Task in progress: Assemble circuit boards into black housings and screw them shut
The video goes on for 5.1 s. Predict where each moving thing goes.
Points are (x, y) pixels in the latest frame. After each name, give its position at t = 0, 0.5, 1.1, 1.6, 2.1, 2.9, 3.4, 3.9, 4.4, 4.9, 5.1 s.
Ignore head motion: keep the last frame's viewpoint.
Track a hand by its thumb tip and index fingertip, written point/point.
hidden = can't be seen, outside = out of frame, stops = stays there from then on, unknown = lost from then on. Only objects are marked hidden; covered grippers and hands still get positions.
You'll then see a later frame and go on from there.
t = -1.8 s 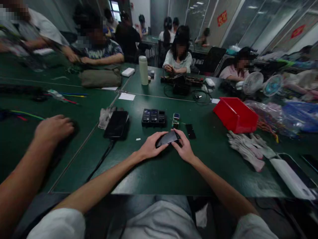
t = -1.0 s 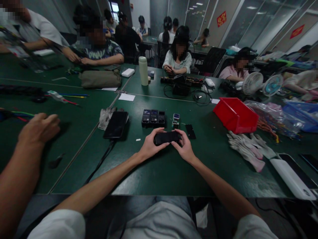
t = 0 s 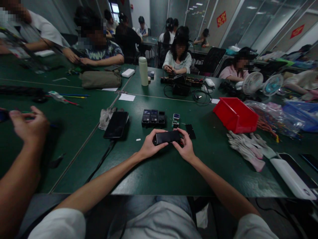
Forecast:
black plastic housing: (167, 137) (166, 139) (167, 140) (166, 141) (158, 134) (156, 131) stops
left hand: (168, 144)/(164, 132) (168, 146)/(168, 134) (168, 147)/(167, 138) (168, 149)/(167, 137) (162, 140)/(160, 124) (159, 136)/(156, 124) (159, 135)/(155, 124) stops
right hand: (174, 142)/(177, 129) (173, 143)/(176, 130) (171, 145)/(173, 132) (171, 145)/(172, 131) (178, 144)/(179, 137) (181, 137)/(181, 137) (181, 139)/(180, 138) (180, 138)/(181, 136) (179, 140)/(181, 135) (180, 134)/(180, 140) (179, 138)/(181, 136)

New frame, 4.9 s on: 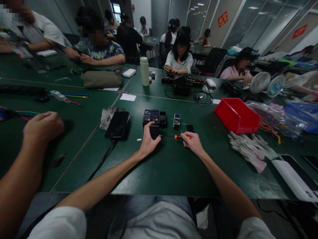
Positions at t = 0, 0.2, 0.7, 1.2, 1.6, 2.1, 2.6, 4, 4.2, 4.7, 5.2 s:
right hand: (181, 135)/(181, 140) (180, 138)/(182, 137) (181, 136)/(180, 139) (180, 138)/(180, 136) (180, 137)/(181, 136) (181, 134)/(181, 140) (180, 136)/(182, 134) (182, 134)/(182, 136) (181, 136)/(181, 135) (181, 134)/(182, 138) (180, 137)/(182, 135)

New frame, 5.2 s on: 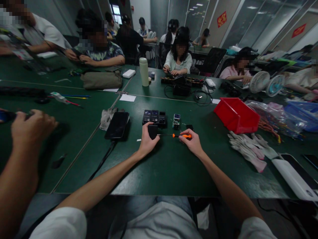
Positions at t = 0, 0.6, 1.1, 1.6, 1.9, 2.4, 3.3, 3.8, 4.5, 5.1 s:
orange and black screwdriver: (176, 135) (176, 136) (176, 137) (175, 136) (175, 136) (175, 136) (175, 136) (175, 135) (175, 137) (182, 132)
right hand: (180, 137)/(182, 135) (179, 139)/(182, 135) (180, 136)/(181, 140) (179, 139)/(181, 136) (179, 137)/(179, 137) (179, 136)/(180, 136) (181, 134)/(180, 141) (180, 136)/(180, 135) (179, 136)/(179, 138) (186, 131)/(186, 134)

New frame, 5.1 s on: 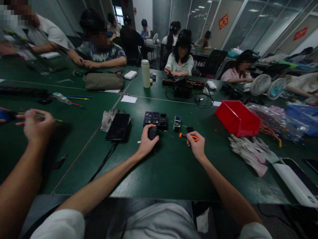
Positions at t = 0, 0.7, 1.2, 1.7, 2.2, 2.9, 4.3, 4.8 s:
black plastic housing: (153, 133) (159, 138) (157, 137) (157, 135) (158, 135) (157, 136) (157, 136) (157, 134)
left hand: (158, 136)/(155, 127) (160, 133)/(161, 127) (162, 136)/(160, 126) (164, 139)/(159, 125) (165, 142)/(159, 125) (156, 130)/(157, 126) (158, 131)/(156, 122) (165, 140)/(157, 122)

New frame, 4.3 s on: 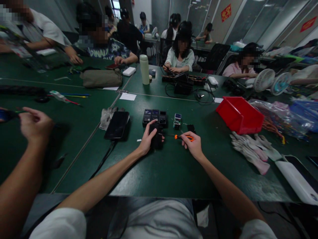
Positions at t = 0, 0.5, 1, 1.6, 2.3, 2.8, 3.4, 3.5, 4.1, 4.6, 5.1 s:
left hand: (157, 129)/(155, 120) (165, 138)/(156, 120) (162, 138)/(157, 122) (161, 137)/(156, 124) (161, 137)/(157, 124) (159, 136)/(155, 124) stops

